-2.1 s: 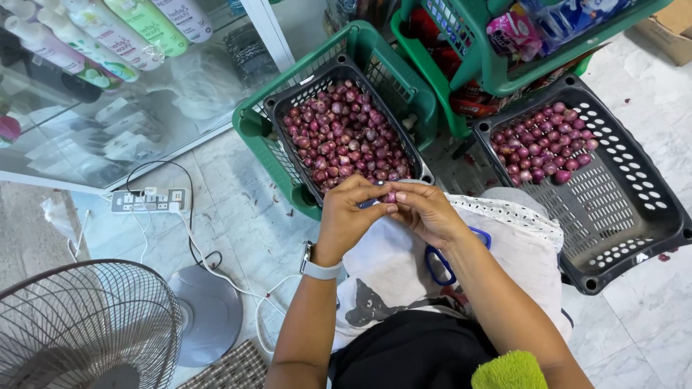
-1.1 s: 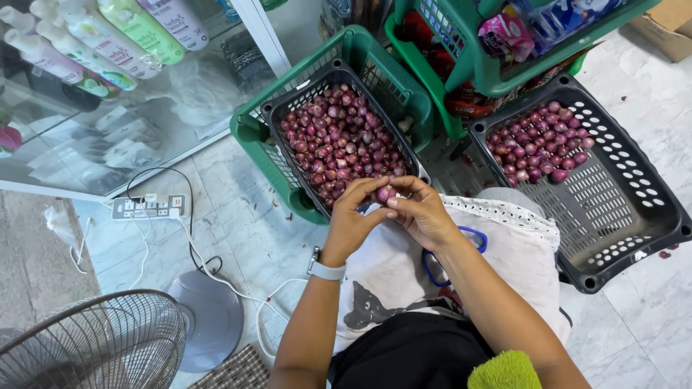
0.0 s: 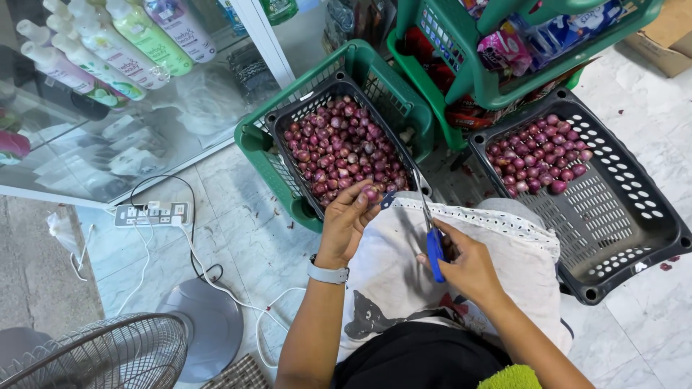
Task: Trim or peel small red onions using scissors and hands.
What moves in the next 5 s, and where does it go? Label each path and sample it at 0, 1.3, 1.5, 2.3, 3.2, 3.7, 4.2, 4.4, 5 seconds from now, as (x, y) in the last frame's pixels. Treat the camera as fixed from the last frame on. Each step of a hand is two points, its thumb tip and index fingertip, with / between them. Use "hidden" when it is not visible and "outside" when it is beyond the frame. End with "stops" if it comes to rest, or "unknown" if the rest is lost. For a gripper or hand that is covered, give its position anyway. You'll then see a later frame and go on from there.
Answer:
blue-handled scissors: (431, 230) (400, 225) (400, 226) (401, 221) (435, 248) stops
small red onion: (370, 193) (369, 198) (367, 199) (365, 198) (414, 194) (468, 186) (564, 188) (551, 195) (544, 192)
left hand: (362, 195)/(369, 181) (356, 193)/(374, 187) (355, 193)/(371, 189) (353, 194)/(369, 186) (412, 210)/(391, 166) (451, 197)/(448, 175) (463, 191)/(460, 186) (471, 193)/(467, 188) (531, 190)/(541, 181)
right hand: (418, 261)/(433, 220) (399, 252)/(409, 206) (398, 251)/(408, 207) (407, 241)/(409, 206) (447, 215)/(447, 199) (457, 196)/(452, 181) (550, 193)/(558, 187) (538, 196)/(547, 194) (534, 199)/(550, 191)

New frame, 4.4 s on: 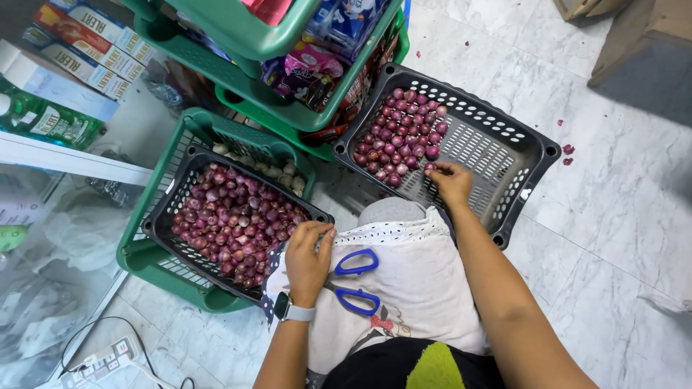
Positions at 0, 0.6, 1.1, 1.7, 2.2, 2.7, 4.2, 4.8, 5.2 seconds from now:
small red onion: hidden hidden hidden hidden hidden hidden (229, 257) (262, 294) (245, 296)
left hand: (333, 231)/(329, 227) (414, 172)/(420, 158) (415, 181)/(421, 159) (417, 199)/(431, 181) (410, 180)/(421, 167) (232, 235)/(229, 220) (248, 253)/(233, 241) (276, 301)/(260, 284) (253, 306)/(237, 291)
right hand: (426, 171)/(433, 164) (427, 172)/(438, 157) (445, 167)/(449, 153) (445, 165)/(446, 137) (446, 164)/(458, 138) (348, 224)/(338, 198) (284, 299)/(278, 287) (268, 290)/(263, 282) (250, 278)/(249, 277)

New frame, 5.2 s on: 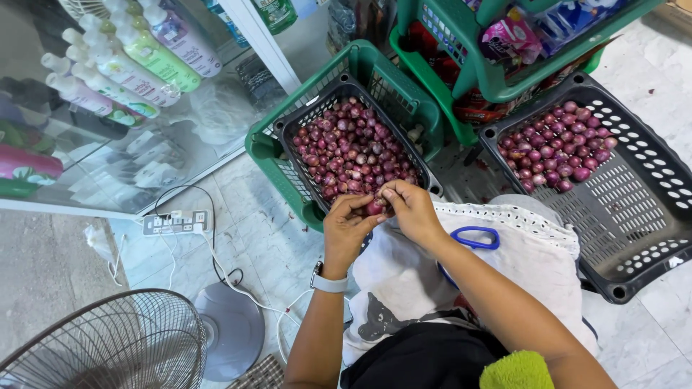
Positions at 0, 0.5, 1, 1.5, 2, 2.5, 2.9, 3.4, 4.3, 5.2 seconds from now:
blue-handled scissors: (452, 244) (452, 244) (452, 244) (452, 244) (452, 244) (438, 239) (408, 235) (398, 233) (389, 227) (389, 232)
small red onion: (375, 206) (363, 206) (354, 203) (364, 205) (358, 201) (371, 198) (373, 200) (362, 203) (353, 205) (352, 214)
left hand: (381, 217)/(373, 197) (370, 215)/(361, 197) (360, 209)/(351, 189) (367, 209)/(366, 195) (360, 206)/(357, 188) (365, 198)/(372, 185) (363, 201)/(374, 191) (356, 200)/(364, 191) (343, 200)/(354, 193) (341, 198)/(362, 202)
right hand: (385, 193)/(383, 193) (370, 198)/(372, 195) (375, 190)/(374, 180) (370, 201)/(371, 196) (418, 222)/(430, 216) (447, 255)/(452, 224) (402, 267)/(413, 219) (390, 257)/(405, 211) (391, 243)/(389, 211) (392, 254)/(393, 213)

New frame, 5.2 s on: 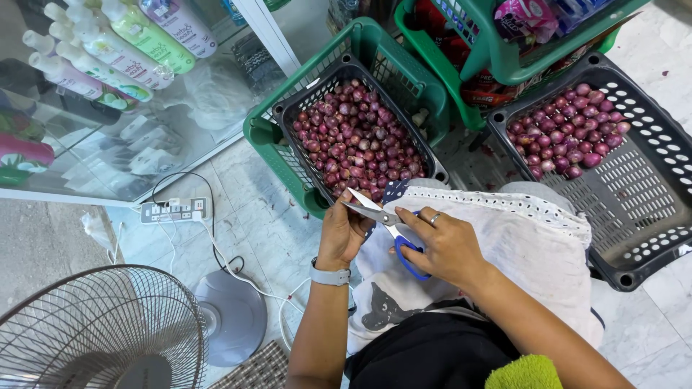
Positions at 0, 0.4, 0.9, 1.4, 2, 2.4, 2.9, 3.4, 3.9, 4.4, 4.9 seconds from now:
blue-handled scissors: (394, 227) (399, 224) (445, 230) (452, 239) (452, 239) (444, 237) (444, 242) (408, 241) (396, 235) (390, 236) (383, 234)
small red onion: (355, 207) (357, 205) (360, 193) (392, 212) (392, 207) (385, 202) (378, 202) (374, 196) (362, 196) (357, 197) (345, 203)
left hand: (343, 191)/(364, 195) (346, 192)/(363, 194) (370, 200)/(359, 181) (401, 220)/(392, 199) (402, 219)/(394, 194) (393, 211)/(388, 190) (384, 211)/(376, 190) (364, 198)/(371, 188) (357, 199)/(362, 188) (352, 201)/(357, 191) (337, 202)/(343, 193)
right hand: (396, 250)/(398, 208) (402, 245)/(402, 209) (454, 252)/(455, 219) (398, 222)/(401, 200) (432, 193)/(425, 194) (442, 264)/(439, 230) (453, 261)/(451, 229) (395, 276)/(405, 222) (386, 260)/(393, 216) (382, 260)/(385, 221) (375, 259)/(375, 221)

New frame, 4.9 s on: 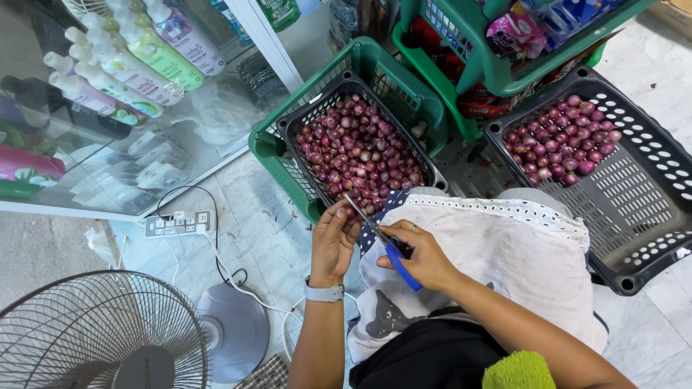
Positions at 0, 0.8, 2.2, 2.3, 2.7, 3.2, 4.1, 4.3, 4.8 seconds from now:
blue-handled scissors: (385, 241) (473, 241) (455, 244) stops
small red onion: (348, 212) (354, 201) (547, 185) (546, 186) (549, 185) (549, 188) hidden hidden hidden
left hand: (340, 211)/(346, 201) (352, 206)/(352, 191) (543, 187)/(547, 181) (542, 188)/(547, 184) (541, 188)/(548, 185) (536, 187)/(542, 187) (537, 197)/(547, 196) (538, 197)/(545, 198) (529, 153)/(540, 151)
right hand: (378, 265)/(377, 228) (489, 264)/(479, 238) (552, 193)/(552, 187) (551, 194)/(550, 186) (556, 193)/(556, 188) (564, 192)/(567, 186) (564, 194)/(567, 183) (567, 194)/(570, 185) (576, 195)/(581, 188)

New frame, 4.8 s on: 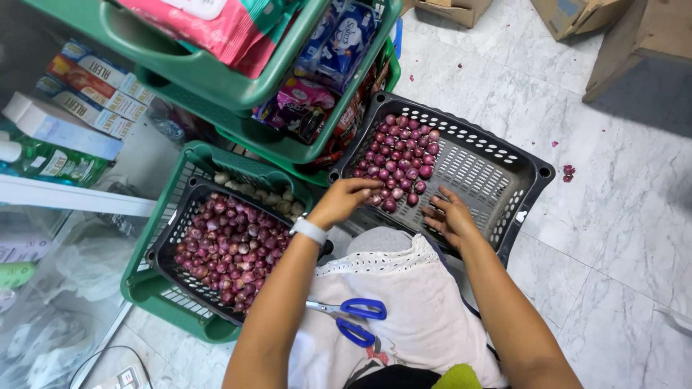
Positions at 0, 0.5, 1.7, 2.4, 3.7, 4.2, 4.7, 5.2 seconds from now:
left hand: (369, 193)/(378, 185) (317, 229)/(326, 218) (309, 232)/(316, 221) (232, 248)/(234, 236) (216, 328)/(209, 315) (215, 329)/(207, 322) (188, 328)/(187, 318) (192, 346)/(190, 334)
right hand: (434, 199)/(438, 186) (419, 192)/(424, 181) (425, 188)/(429, 176) (294, 281)/(282, 254) (234, 315)/(226, 299) (235, 301)/(233, 300) (226, 323)/(220, 295) (233, 302)/(224, 299)

